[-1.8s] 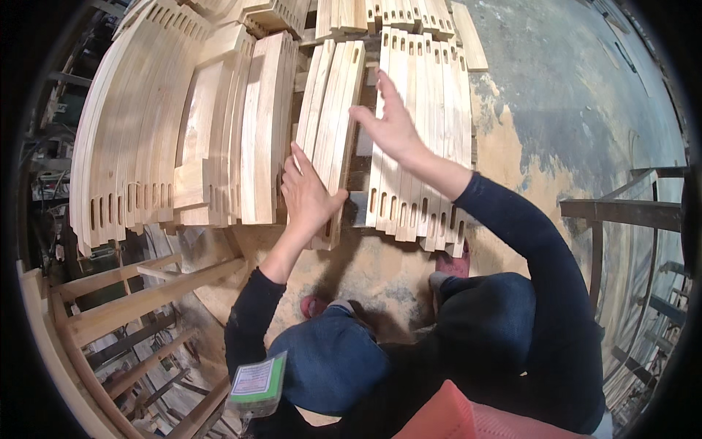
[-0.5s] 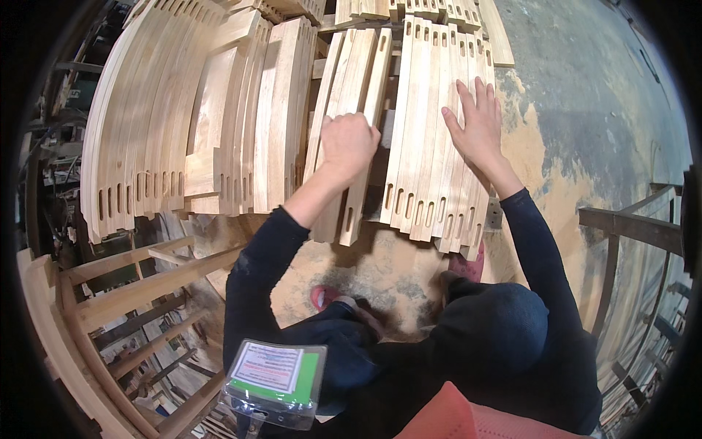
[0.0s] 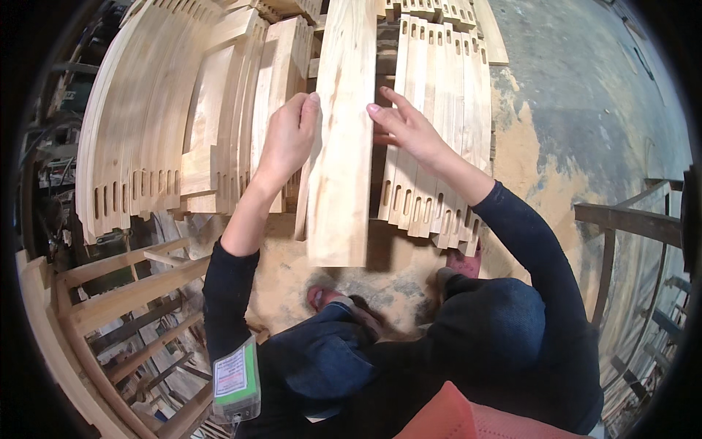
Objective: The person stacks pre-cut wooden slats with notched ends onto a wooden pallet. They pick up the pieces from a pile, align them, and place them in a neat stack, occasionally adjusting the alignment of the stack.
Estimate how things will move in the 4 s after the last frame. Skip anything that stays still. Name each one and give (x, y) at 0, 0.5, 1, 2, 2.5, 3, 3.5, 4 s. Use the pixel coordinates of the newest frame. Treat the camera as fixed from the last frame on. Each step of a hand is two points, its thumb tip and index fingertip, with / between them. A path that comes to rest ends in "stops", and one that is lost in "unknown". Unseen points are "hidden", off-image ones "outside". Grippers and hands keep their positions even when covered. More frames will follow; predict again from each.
single slotted wooden slat: (343, 126) (382, 128) (357, 134) hidden hidden hidden hidden hidden
bundle of slotted wooden slats: (306, 187) (306, 187) (332, 130) (317, 118) (348, 119) (333, 116) (335, 116) (339, 116)
left hand: (318, 96)/(321, 112) (362, 117)/(358, 107) (360, 127)/(331, 101) (331, 94)/(284, 73) (365, 122)/(317, 81) (343, 120)/(294, 84) (346, 137)/(306, 90) (347, 126)/(301, 90)
right hand: (370, 106)/(379, 91) (379, 127)/(390, 100) (364, 133)/(368, 101) (448, 114)/(459, 87) (445, 115)/(454, 87) (440, 111)/(450, 83) (442, 114)/(453, 85) (446, 113)/(456, 84)

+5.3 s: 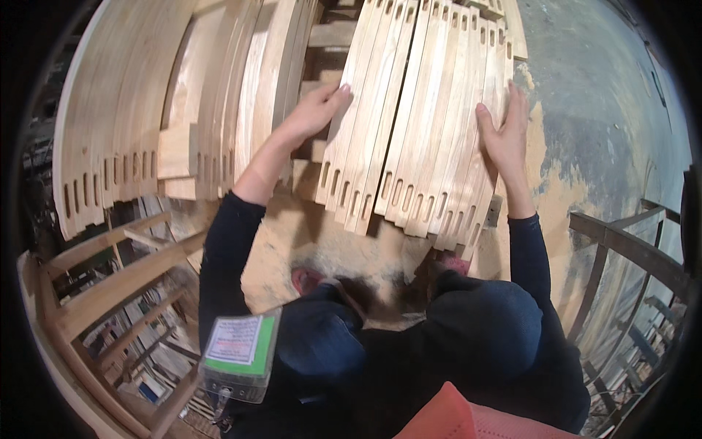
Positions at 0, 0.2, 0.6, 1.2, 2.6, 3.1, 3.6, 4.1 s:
bundle of slotted wooden slats: (272, 82) (272, 82) (272, 82) (258, 109) (300, 96) (295, 95) stops
left hand: (350, 87)/(352, 90) (370, 87)/(355, 87) (347, 101)/(343, 94) (248, 182)/(264, 177) (263, 171)/(281, 177) (270, 170)/(295, 169) (273, 169)/(296, 180) (267, 100)/(286, 100)
right hand: (478, 104)/(508, 80) (478, 109)/(511, 90) (481, 107)/(512, 89) (457, 102)/(489, 65) (268, 64)/(319, 28) (271, 73)/(323, 19) (272, 65)/(325, 11) (283, 36)/(343, 14)

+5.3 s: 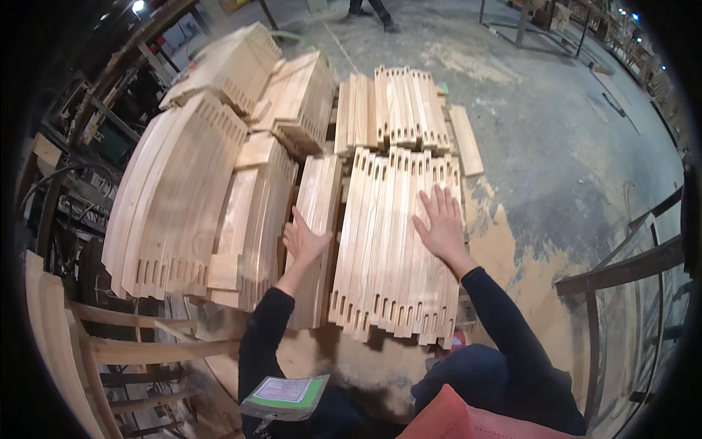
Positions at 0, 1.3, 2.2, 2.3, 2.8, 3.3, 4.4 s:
bundle of slotted wooden slats: (315, 236) (305, 246) (295, 241) (293, 243) (307, 246) (300, 243) (385, 214)
left hand: (330, 235)/(291, 206) (324, 240)/(281, 209) (311, 233)/(268, 202) (311, 235)/(267, 202) (323, 246)/(283, 213) (286, 219)/(305, 216) (319, 293)/(324, 288)

